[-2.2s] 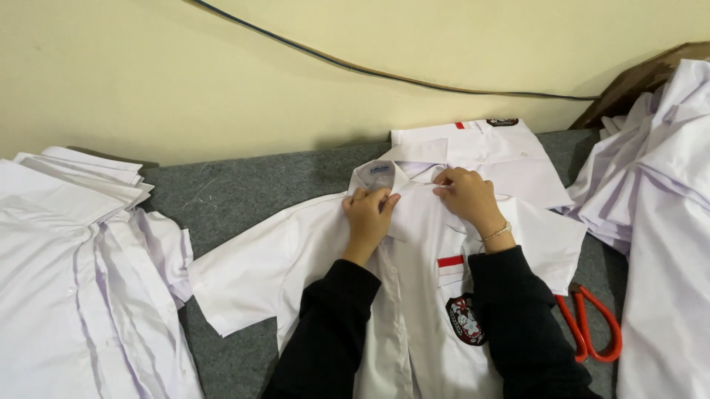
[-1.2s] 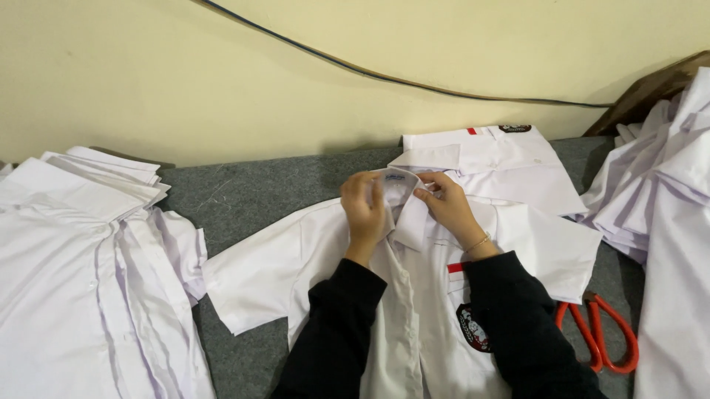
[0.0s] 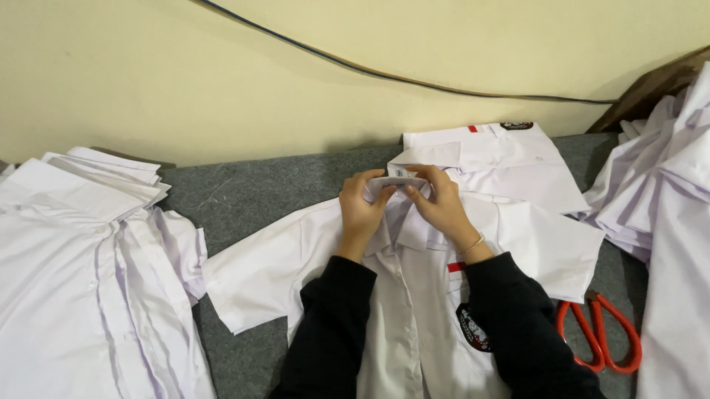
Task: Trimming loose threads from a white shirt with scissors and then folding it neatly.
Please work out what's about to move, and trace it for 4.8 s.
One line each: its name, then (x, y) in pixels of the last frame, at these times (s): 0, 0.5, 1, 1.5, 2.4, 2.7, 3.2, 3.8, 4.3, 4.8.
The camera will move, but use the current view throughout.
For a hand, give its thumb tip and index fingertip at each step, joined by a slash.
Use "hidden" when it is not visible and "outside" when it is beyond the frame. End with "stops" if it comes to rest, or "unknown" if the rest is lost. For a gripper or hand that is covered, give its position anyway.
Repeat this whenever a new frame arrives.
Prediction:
left hand: (393, 184)/(381, 176) (394, 182)/(386, 187) (371, 175)/(383, 172) (402, 188)/(393, 188) (365, 178)/(371, 167) (365, 183)/(369, 176) (364, 185)/(369, 184) (380, 178)/(379, 179) (363, 178)/(359, 159) (423, 184)/(418, 166)
right hand: (404, 186)/(408, 171) (407, 182)/(407, 183) (406, 180)/(404, 171) (399, 188)/(403, 183) (417, 181)/(413, 164) (417, 183)/(412, 174) (419, 183)/(412, 177) (412, 181)/(414, 180) (419, 177)/(414, 158) (490, 169)/(429, 132)

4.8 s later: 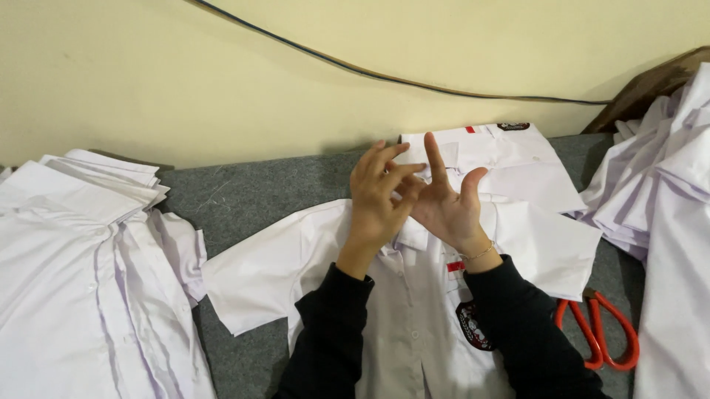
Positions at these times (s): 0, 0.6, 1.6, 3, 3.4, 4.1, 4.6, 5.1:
left hand: (423, 185)/(417, 167) (378, 195)/(389, 198) (398, 216)/(398, 201) (410, 240)/(402, 239) (409, 246)/(412, 244) (406, 256)/(411, 252) (390, 249)/(398, 238) (393, 235)/(393, 230)
right hand: (489, 169)/(429, 133) (403, 199)/(401, 185) (420, 208)/(421, 200) (411, 254)/(419, 232) (418, 235)/(416, 247) (423, 238)/(427, 251) (419, 241)/(423, 249) (417, 241)/(417, 250)

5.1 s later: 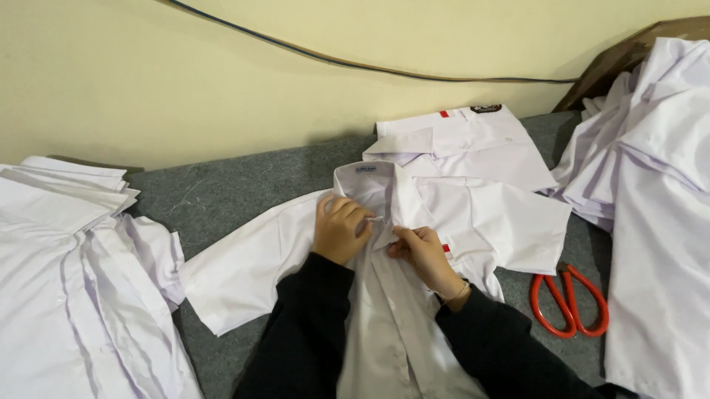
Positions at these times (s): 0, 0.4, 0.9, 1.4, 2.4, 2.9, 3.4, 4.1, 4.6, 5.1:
left hand: (370, 224)/(370, 219) (380, 235)/(376, 230) (384, 235)/(377, 232) (384, 234)/(378, 230) (384, 234)/(380, 232) (387, 233)/(385, 232) (385, 231)/(385, 231) (386, 234)/(378, 234) (387, 237)/(381, 238) (384, 241)/(383, 237)
right hand: (394, 229)/(395, 237) (386, 230)/(384, 243) (391, 230)/(388, 238) (393, 229)/(392, 235) (391, 231)/(388, 236) (388, 232)/(388, 238) (388, 233)/(395, 242) (389, 236)/(389, 236) (385, 236)/(386, 240) (383, 240)/(389, 243)

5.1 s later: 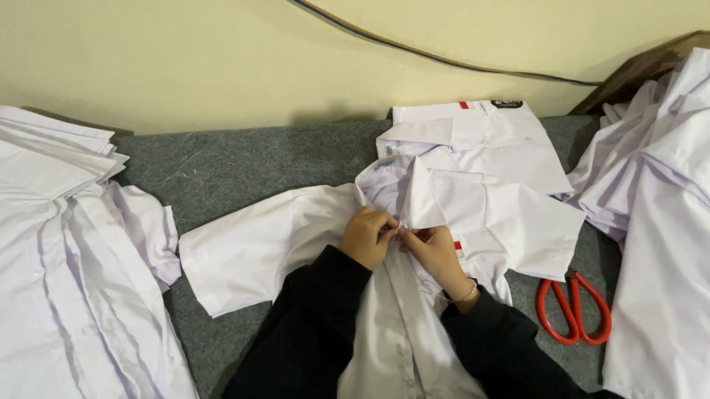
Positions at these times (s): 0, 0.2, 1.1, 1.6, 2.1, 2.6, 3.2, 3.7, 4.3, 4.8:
left hand: (395, 232)/(395, 228) (395, 230)/(393, 226) (394, 225)/(392, 224) (394, 224)/(391, 224) (396, 223)/(393, 223) (395, 225)/(400, 217) (398, 229)/(390, 216) (391, 218)/(389, 213) (393, 218)/(388, 215) (385, 221)/(380, 220)
right hand: (395, 232)/(400, 236) (399, 230)/(406, 238) (398, 229)/(407, 230) (400, 226)/(407, 229) (403, 224)/(408, 225) (411, 220)/(411, 222) (403, 223)/(403, 232) (405, 219)/(399, 215) (395, 221)/(400, 216) (391, 224)/(399, 215)

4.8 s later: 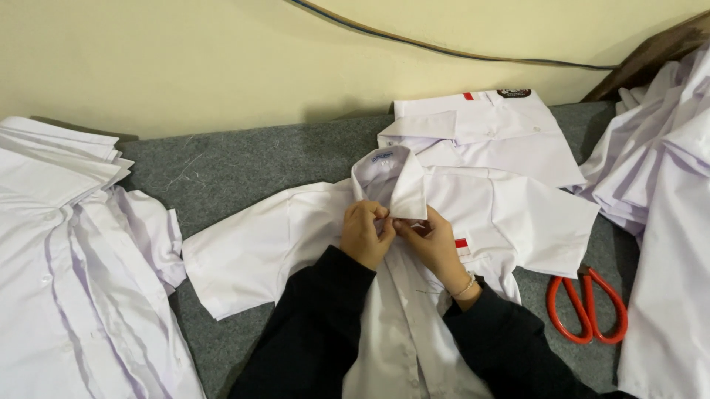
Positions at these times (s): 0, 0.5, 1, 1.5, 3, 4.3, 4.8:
left hand: (387, 219)/(381, 218) (385, 219)/(375, 220) (390, 222)/(387, 211) (392, 225)/(391, 207) (393, 214)/(391, 208) (359, 178)/(356, 172) (369, 183)/(366, 177)
right hand: (392, 223)/(401, 213) (392, 222)/(401, 209) (398, 218)/(405, 203) (436, 198)/(433, 191) (411, 166)/(412, 162) (389, 208)/(398, 205) (378, 193)/(385, 194)

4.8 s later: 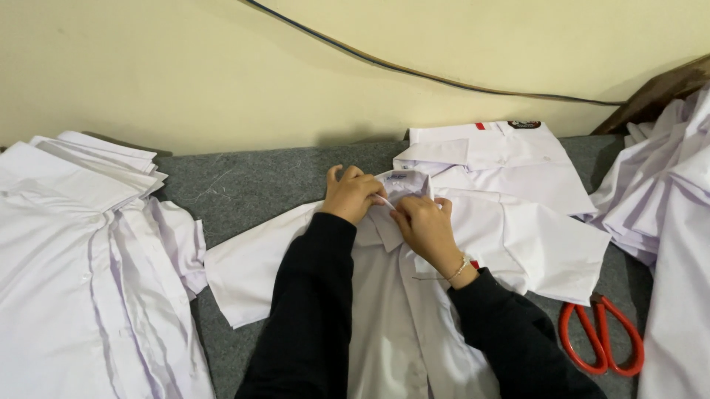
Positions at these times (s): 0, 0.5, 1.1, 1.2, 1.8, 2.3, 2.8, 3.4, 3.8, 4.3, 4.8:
left hand: (384, 204)/(381, 198) (388, 201)/(383, 196) (369, 177)/(366, 176) (367, 169)/(364, 167) (399, 192)/(395, 184) (390, 186)/(397, 182) (383, 197)/(385, 179) (371, 194)/(374, 187) (386, 194)/(383, 187) (390, 190)/(389, 189) (382, 187)/(391, 178)
right hand: (393, 213)/(399, 215) (391, 207)/(402, 216) (392, 203)/(403, 207) (407, 191)/(414, 185) (418, 188)/(421, 178) (430, 184)/(438, 180) (434, 185)/(435, 177) (446, 189)/(443, 183) (432, 193)/(433, 178) (426, 189)/(434, 187) (431, 187)/(437, 181)

